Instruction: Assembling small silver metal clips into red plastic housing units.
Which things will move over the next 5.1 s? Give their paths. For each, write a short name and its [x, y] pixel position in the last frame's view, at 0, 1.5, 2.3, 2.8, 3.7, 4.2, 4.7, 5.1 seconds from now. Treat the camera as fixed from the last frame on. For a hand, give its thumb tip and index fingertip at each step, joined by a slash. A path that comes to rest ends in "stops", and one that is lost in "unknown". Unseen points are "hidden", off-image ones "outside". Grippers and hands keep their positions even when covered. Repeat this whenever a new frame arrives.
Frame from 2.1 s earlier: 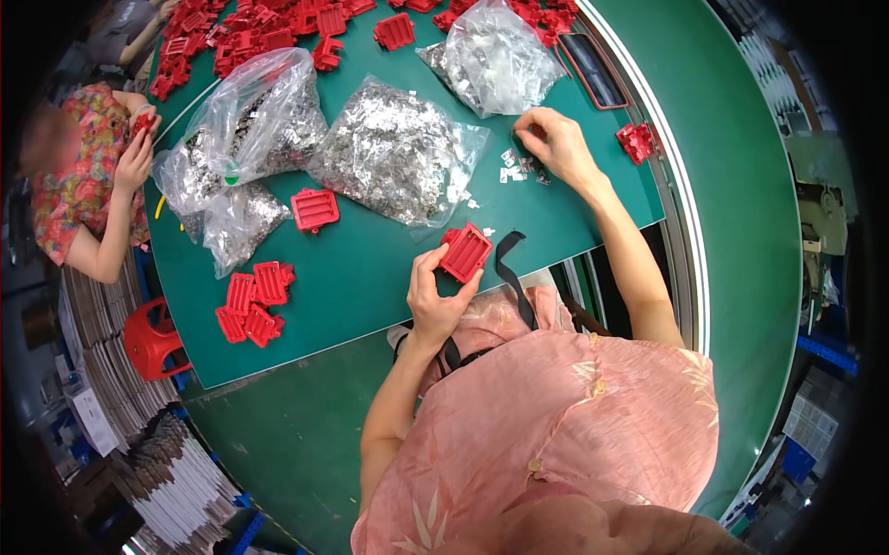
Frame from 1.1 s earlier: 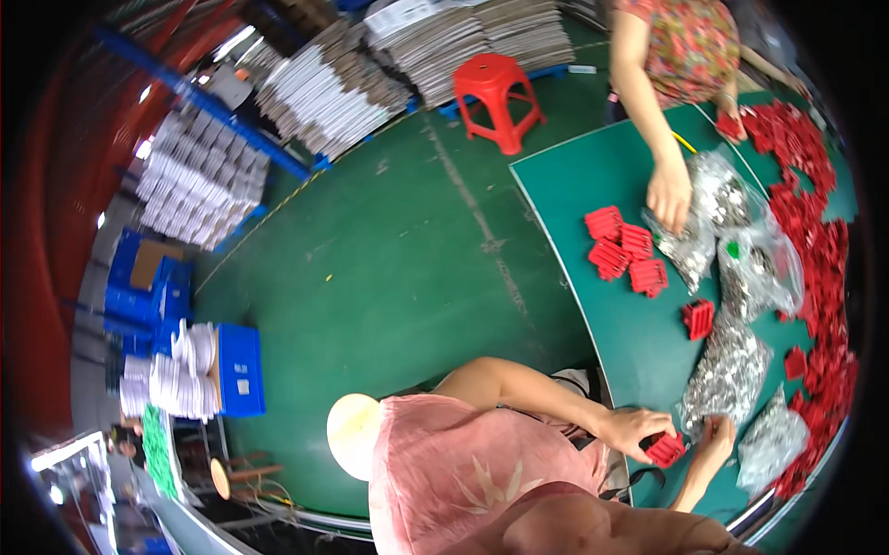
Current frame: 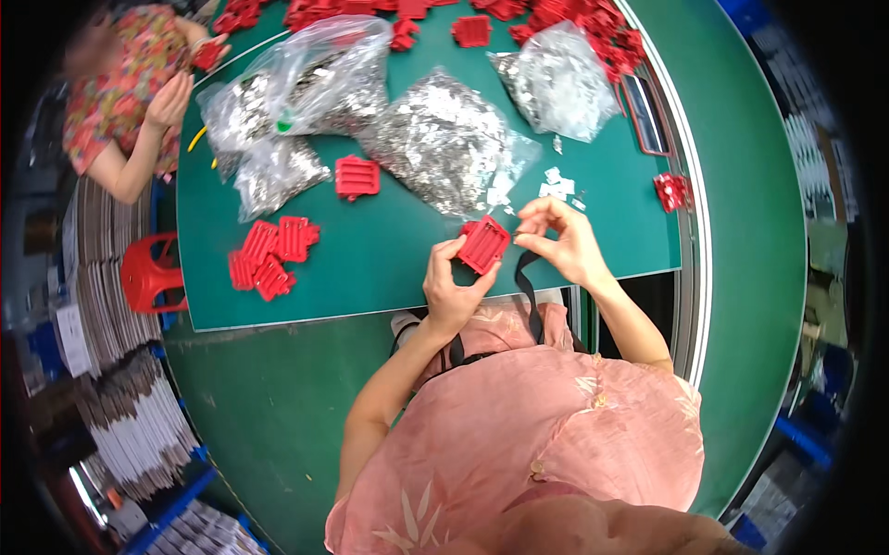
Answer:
red plastic housing: [482, 244] [468, 246] [454, 211] [458, 221] [461, 236] [462, 234] [436, 241] [329, 236]
left hand: [495, 265]/[463, 238] [485, 262]/[451, 240] [498, 217]/[452, 198] [487, 236]/[443, 218] [479, 257]/[441, 240] [478, 256]/[442, 240] [447, 257]/[416, 235] [343, 249]/[300, 237]
right hand: [517, 240]/[519, 217] [521, 243]/[514, 233] [484, 266]/[481, 259] [491, 282]/[491, 280] [460, 257]/[464, 252] [460, 255]/[464, 253] [461, 239]/[458, 224] [362, 173]/[349, 155]

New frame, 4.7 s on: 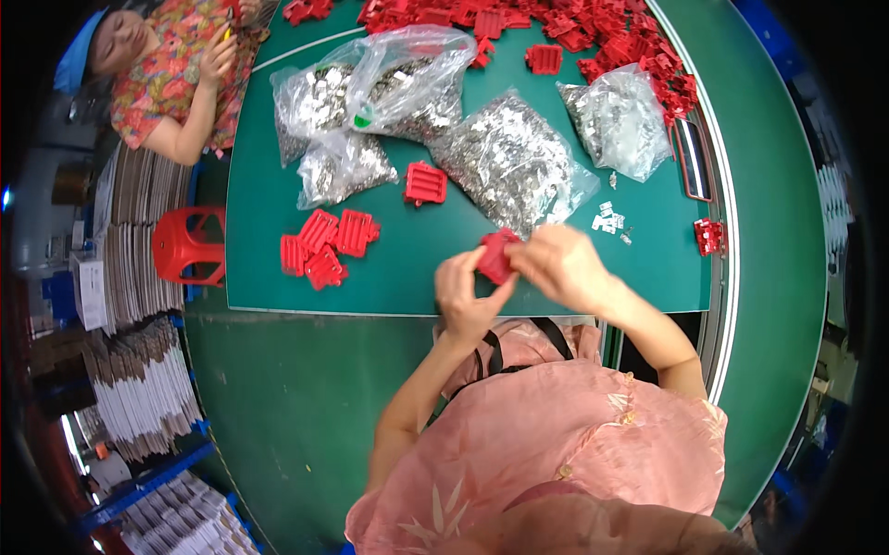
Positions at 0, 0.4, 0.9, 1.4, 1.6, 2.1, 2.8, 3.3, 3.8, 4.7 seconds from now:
red plastic housing: [497, 255] [391, 235] stops
red plastic housing: [425, 183] [426, 184] [444, 214] [446, 206] [477, 211] [527, 255] [542, 265] [550, 278] stops
left hand: [503, 272]/[479, 247] [402, 250]/[362, 231] [455, 238]/[424, 202] [447, 235]/[416, 200] [491, 255]/[445, 202] [532, 286]/[504, 219] [548, 289]/[527, 244] [550, 297]/[542, 257] stops
right hand: [522, 256]/[521, 242] [432, 178]/[421, 159] [472, 182]/[467, 173] [459, 211]/[455, 199] [498, 188]/[477, 191] [553, 229]/[529, 238] [570, 267]/[553, 262] [595, 229]/[601, 222] [610, 252]/[611, 244] [590, 258]/[586, 252]

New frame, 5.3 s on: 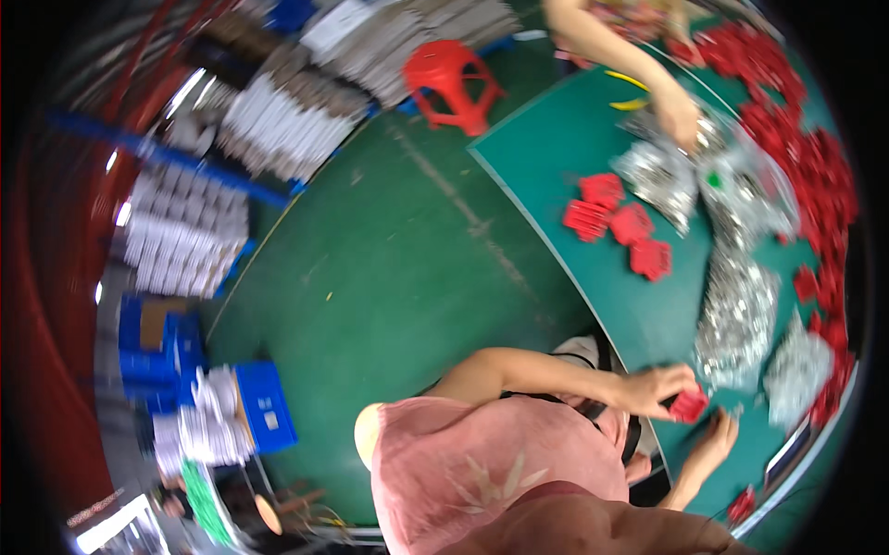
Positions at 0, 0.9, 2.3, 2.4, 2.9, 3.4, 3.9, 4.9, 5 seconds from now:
left hand: [673, 421]/[698, 394] [669, 401]/[687, 369] [660, 410]/[681, 384] [660, 410]/[681, 383] [662, 408]/[683, 379] [660, 409]/[681, 383] [659, 408]/[681, 383] [660, 400]/[678, 371] [661, 403]/[678, 372]
right hand: [716, 421]/[723, 409] [695, 410]/[719, 394] [727, 364]/[730, 365] [727, 364]/[730, 365] [722, 393]/[727, 391] [685, 415]/[703, 403] [681, 410]/[694, 400] [642, 458]/[654, 448] [647, 458]/[656, 451]

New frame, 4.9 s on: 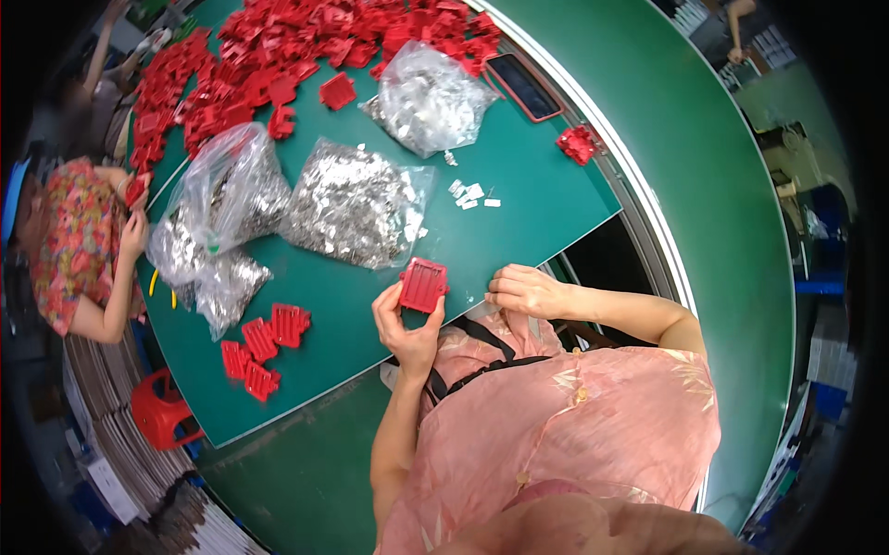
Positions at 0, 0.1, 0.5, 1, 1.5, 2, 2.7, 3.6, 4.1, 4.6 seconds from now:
red plastic housing: [422, 286] [423, 285] [424, 281] [423, 282] [414, 279] [421, 276] [362, 297] [307, 327] stops
red plastic housing: [338, 92] [338, 92] [338, 92] [338, 92] [338, 92] [338, 92] [338, 92] [435, 292] [423, 295] [427, 284]
small silver metal clip: [488, 297] [490, 296] [456, 257] [447, 262] hidden hidden hidden hidden hidden hidden
left hand: [438, 298]/[404, 284] [441, 297]/[405, 283] [441, 294]/[407, 282] [444, 292]/[407, 283] [437, 293]/[405, 283] [439, 298]/[412, 285] [376, 302]/[342, 299] [431, 306]/[403, 264] [443, 307]/[408, 278] [440, 302]/[408, 275]
right hand: [504, 310]/[492, 299] [504, 305]/[496, 297] [459, 252]/[451, 251] [453, 255]/[442, 252] [426, 297]/[407, 278] [424, 304]/[408, 297] [367, 258]/[345, 252] [428, 282]/[401, 256] [432, 232]/[432, 226] [493, 296]/[481, 265]

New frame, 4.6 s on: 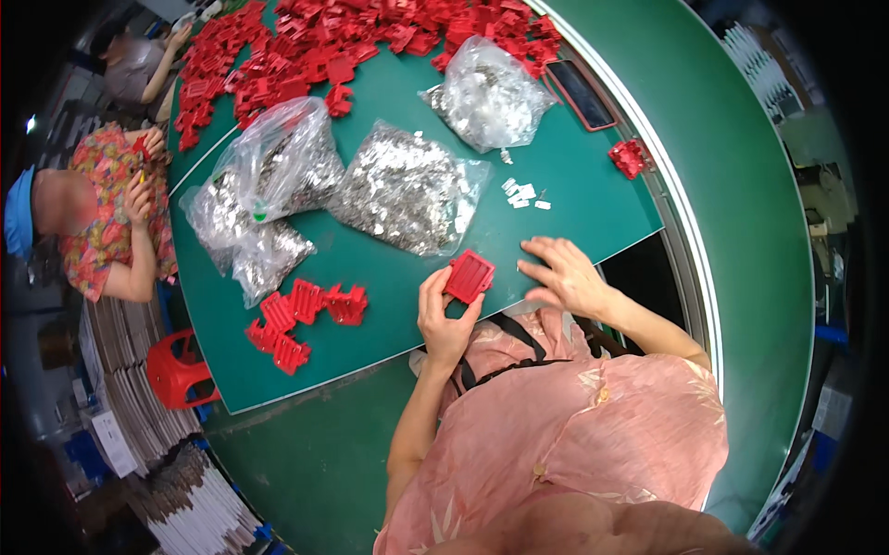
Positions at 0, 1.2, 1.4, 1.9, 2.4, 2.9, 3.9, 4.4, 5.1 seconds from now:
red plastic housing: [468, 276] [475, 257] [477, 256] [472, 270] stops
right hand: [531, 295]/[522, 263] [475, 288]/[466, 272] [471, 293]/[463, 276] [494, 260]/[494, 239] [542, 192]/[541, 188] [489, 256]/[495, 252] [477, 193]/[477, 189] [452, 203]/[454, 200] [452, 207]/[449, 198]

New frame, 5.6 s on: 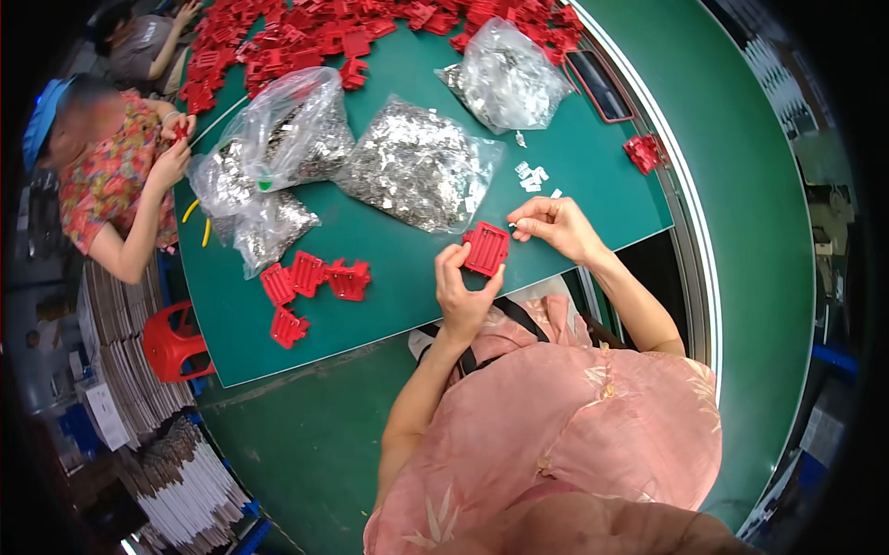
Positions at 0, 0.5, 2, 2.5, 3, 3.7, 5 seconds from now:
red plastic housing: [485, 248] [486, 250] [356, 271] stops
red plastic housing: hidden hidden [422, 56] [453, 191] [479, 256] stops
left hand: [498, 266]/[467, 245] [498, 268]/[469, 246] [376, 280]/[342, 264] [469, 245]/[415, 205] [499, 276]/[469, 239] stops
right hand: [515, 223]/[509, 217] [508, 242]/[500, 219] [430, 55]/[433, 50] [469, 160]/[449, 167] [494, 195]/[487, 192] [477, 211]/[481, 206] [478, 196]/[479, 195]

